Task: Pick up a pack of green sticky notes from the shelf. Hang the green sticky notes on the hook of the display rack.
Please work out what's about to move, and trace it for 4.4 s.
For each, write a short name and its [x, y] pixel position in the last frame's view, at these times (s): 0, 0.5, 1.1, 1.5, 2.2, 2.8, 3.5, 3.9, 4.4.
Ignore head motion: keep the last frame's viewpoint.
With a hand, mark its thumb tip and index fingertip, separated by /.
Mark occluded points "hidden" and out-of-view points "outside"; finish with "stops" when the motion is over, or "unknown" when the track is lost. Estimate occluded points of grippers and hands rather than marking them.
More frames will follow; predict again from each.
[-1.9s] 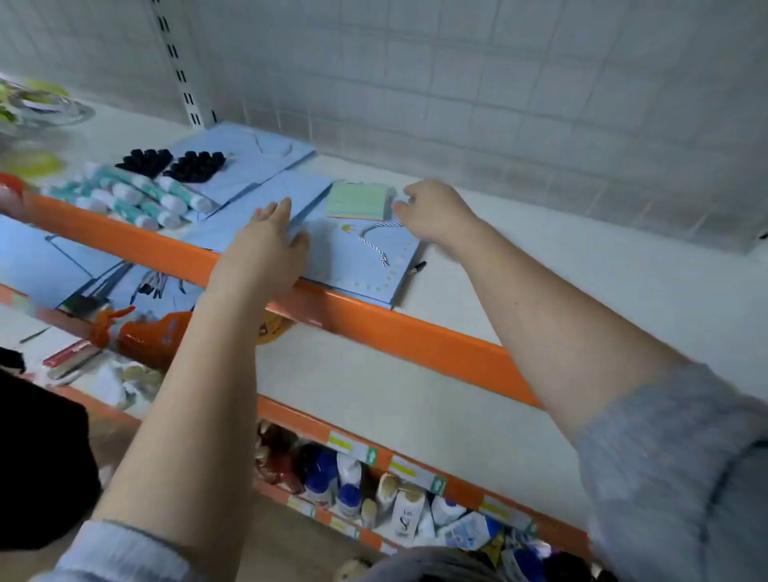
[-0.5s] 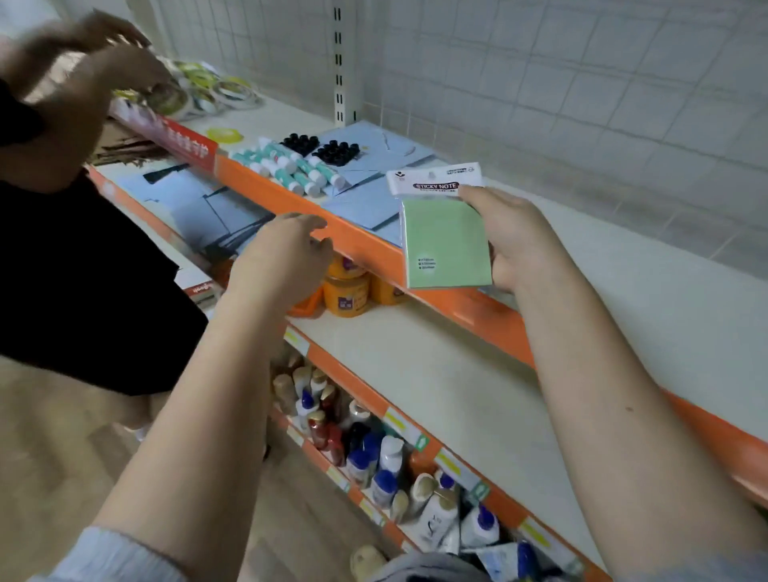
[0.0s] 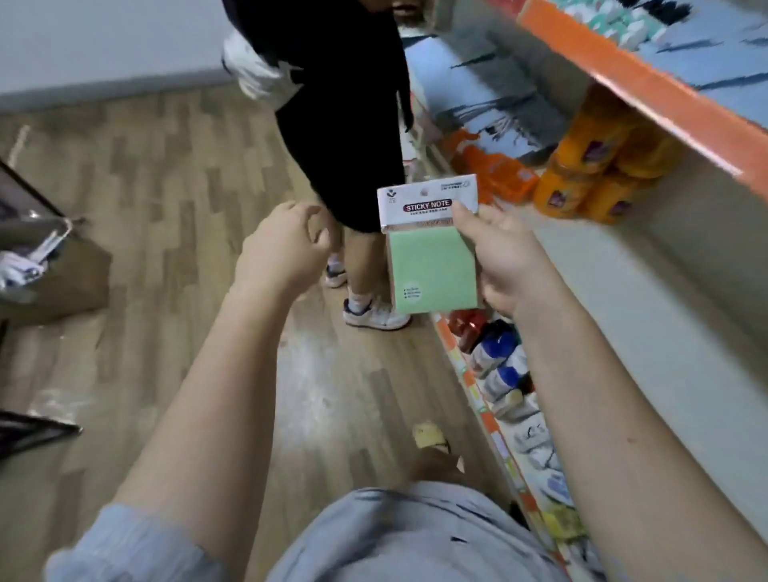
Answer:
green sticky note pack: [432, 246] [83, 328] outside hidden hidden hidden hidden hidden hidden
left hand: [323, 224]/[316, 198] outside unknown
right hand: [449, 205]/[433, 214] [39, 286]/[30, 305] outside unknown

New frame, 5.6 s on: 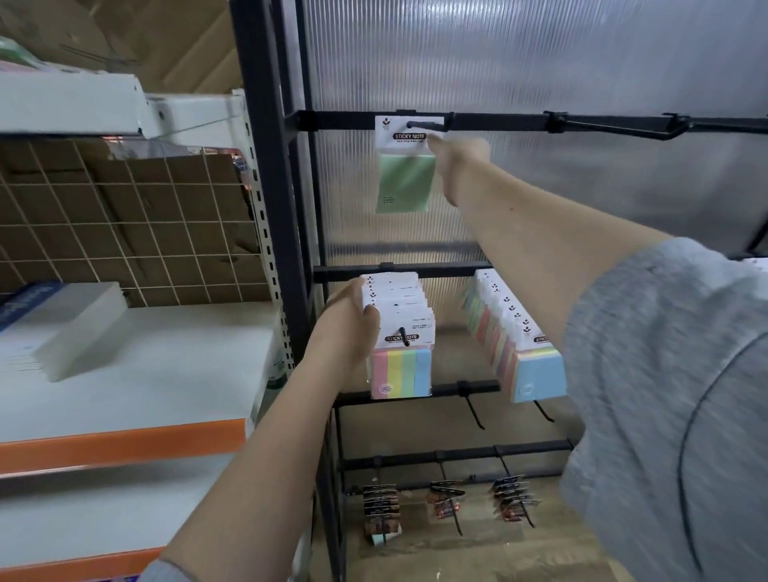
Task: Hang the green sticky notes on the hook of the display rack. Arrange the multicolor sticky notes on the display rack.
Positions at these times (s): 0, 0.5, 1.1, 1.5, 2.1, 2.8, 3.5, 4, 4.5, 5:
multicolor striped sticky note pack: [401, 359] [401, 359] [400, 358] [403, 361] [399, 379] [470, 361] [709, 276] [705, 194] [660, 179] [616, 176]
blue sticky note pack: [538, 362] [538, 362] [542, 361] [549, 370] [585, 377] [732, 432] outside outside outside outside
left hand: [366, 303]/[359, 273] [377, 322]/[361, 292] [385, 348]/[387, 332] [389, 355]/[378, 354] [377, 351]/[387, 369] [455, 313]/[454, 349] [709, 237]/[739, 285] [702, 144]/[724, 198] [659, 127]/[662, 181] [611, 130]/[613, 175]
right hand: [429, 132]/[440, 153] [524, 225]/[516, 231] [576, 346]/[564, 342] [567, 345]/[574, 366] [612, 337]/[588, 354] outside/[753, 416] outside outside outside outside

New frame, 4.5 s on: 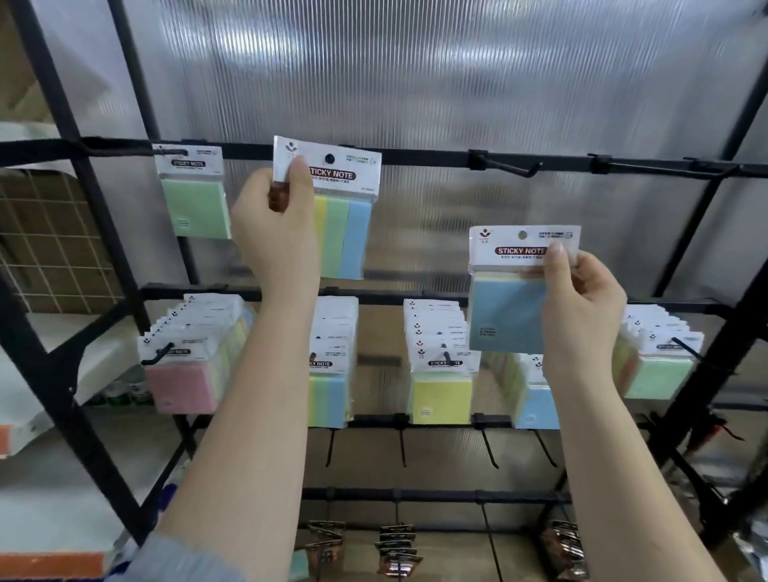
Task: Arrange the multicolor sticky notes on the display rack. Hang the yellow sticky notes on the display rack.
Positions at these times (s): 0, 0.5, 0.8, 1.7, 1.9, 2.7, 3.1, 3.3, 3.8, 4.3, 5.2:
multicolor striped sticky note pack: [329, 210] [335, 206] [341, 196] [347, 190] stops
blue sticky note pack: [518, 289] [508, 257] [498, 238] [519, 213] [522, 212] [529, 223] [500, 213] [483, 205] [473, 200] stops
left hand: [299, 158]/[289, 210] [313, 161]/[306, 204] [322, 165]/[325, 184] [330, 160]/[319, 174] [322, 177]/[312, 186] [341, 288]/[342, 289] [355, 292]/[353, 293] [347, 294]/[348, 298] [331, 307]/[333, 309] [305, 316]/[312, 316] [283, 341]/[292, 343]
right hand: [558, 242]/[541, 274] [546, 205]/[533, 236] [536, 185]/[524, 217] [551, 152]/[544, 184] [558, 154]/[550, 186] [556, 163]/[550, 191] [521, 163]/[522, 188] [499, 168]/[496, 184] [488, 163]/[491, 172] [509, 239]/[504, 234] [464, 383]/[459, 376]

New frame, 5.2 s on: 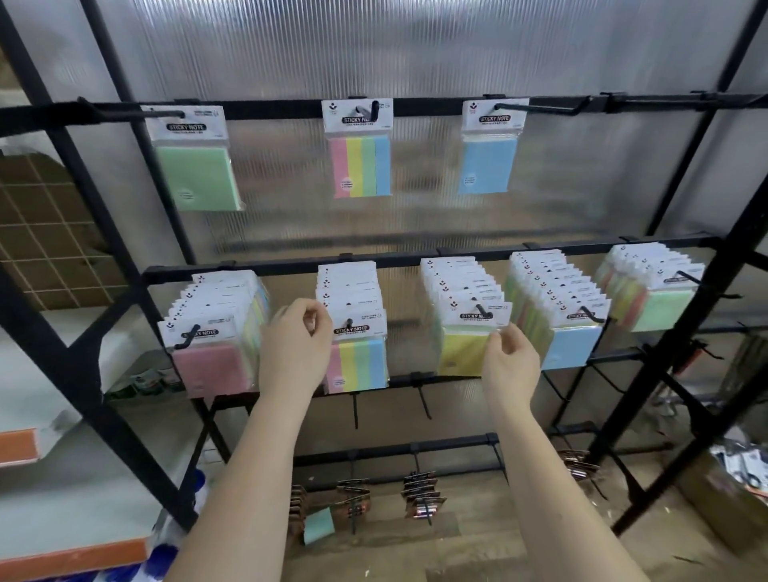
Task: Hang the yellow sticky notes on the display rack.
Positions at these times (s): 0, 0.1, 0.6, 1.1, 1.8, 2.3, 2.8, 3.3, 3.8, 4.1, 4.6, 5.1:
yellow sticky note pack: [469, 340] [471, 342] [475, 350] [500, 344] [511, 333] [526, 320] [533, 285] [524, 280] [515, 259] [520, 248] [518, 250] [548, 264]
multicolor striped sticky note pack: [355, 353] [355, 353] [356, 351] [356, 351] [355, 356] [355, 332] [365, 186] [376, 162] [368, 159] [362, 151] stops
left hand: [318, 311]/[326, 312] [319, 312]/[325, 309] [327, 326]/[319, 324] [342, 346]/[320, 335] [334, 333]/[339, 363] [323, 296]/[324, 342] [339, 141]/[347, 155] [352, 101]/[351, 126] [348, 119]/[351, 135] [351, 110]/[342, 127] [350, 114]/[322, 122] [348, 182]/[348, 184]
right hand: [499, 333]/[491, 327] [499, 331]/[502, 326] [505, 319]/[502, 352] [541, 309]/[530, 350] [554, 296]/[544, 334] [567, 276]/[570, 321] [572, 245]/[555, 282] [564, 239]/[545, 279] [550, 220]/[552, 261] [556, 208]/[559, 252] [554, 208]/[540, 252] [593, 223]/[572, 253]

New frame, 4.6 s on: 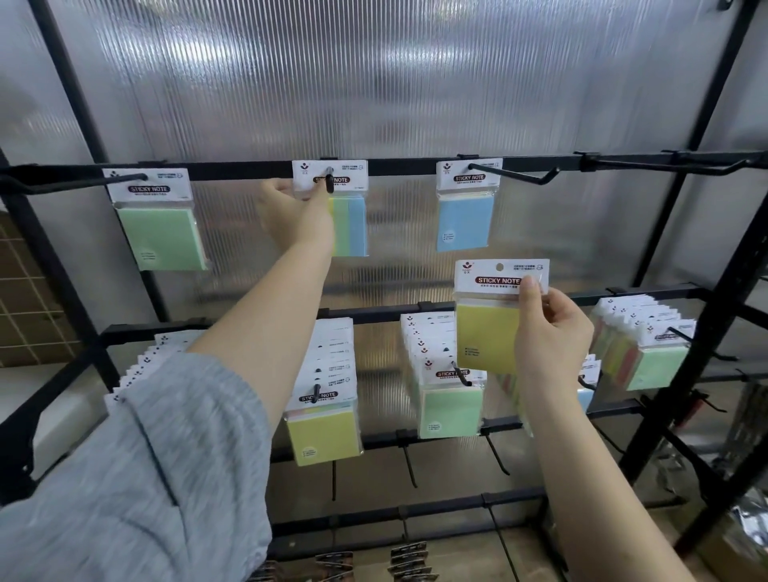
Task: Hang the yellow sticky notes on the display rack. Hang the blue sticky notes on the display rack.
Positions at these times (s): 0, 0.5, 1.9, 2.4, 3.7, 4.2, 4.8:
yellow sticky note pack: [496, 316] [528, 335] [746, 219] [660, 212] [614, 192] stops
blue sticky note pack: [587, 388] [587, 388] [587, 388] [587, 388] [587, 388] [587, 388] [568, 411]
left hand: [321, 174]/[292, 182] [317, 242]/[318, 243] [495, 321]/[494, 322] [489, 310]/[491, 310] [441, 344]/[426, 335] [432, 368]/[449, 377] [440, 383]/[425, 385]
right hand: [531, 274]/[519, 320] [571, 292]/[551, 325] [760, 163]/[763, 194] [669, 169]/[691, 197] [612, 301]/[595, 291] [605, 378]/[590, 359] [594, 386]/[592, 406]

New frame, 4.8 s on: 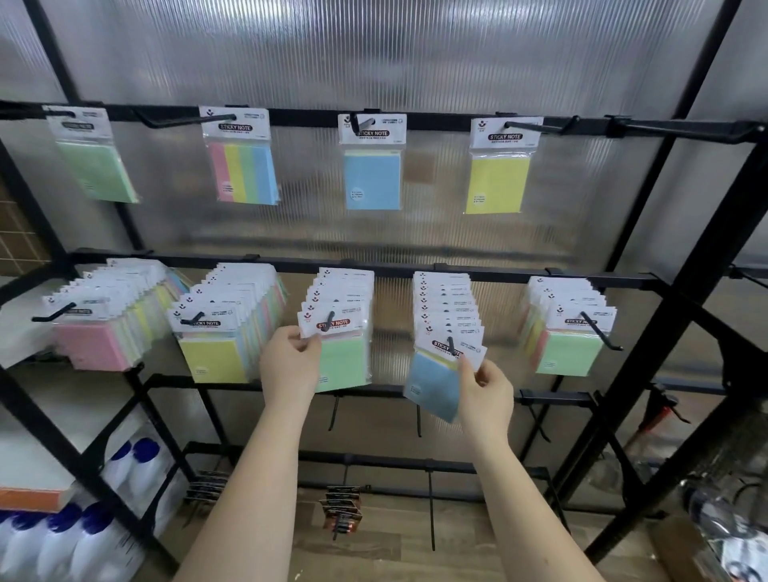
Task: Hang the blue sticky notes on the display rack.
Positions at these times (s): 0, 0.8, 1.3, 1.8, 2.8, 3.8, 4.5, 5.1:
blue sticky note pack: [442, 377] [455, 382] [465, 352] [388, 253] [359, 175] [369, 177] [375, 185] [373, 178]
green sticky note pack: [337, 349] [316, 360] [304, 371] [241, 304] [230, 245] [237, 238] [239, 235] [244, 243]
left hand: [314, 329]/[306, 330] [295, 319]/[303, 342] [276, 323]/[285, 343] [223, 262]/[231, 289] [228, 209]/[231, 235] [232, 203]/[241, 227] [235, 199]/[240, 225] [237, 208]/[245, 234]
right hand: [466, 355]/[457, 373] [500, 350]/[476, 384] [495, 304]/[484, 354] [403, 201]/[395, 236] [369, 108]/[371, 161] [376, 108]/[374, 150] [383, 119]/[382, 157] [380, 119]/[371, 144]

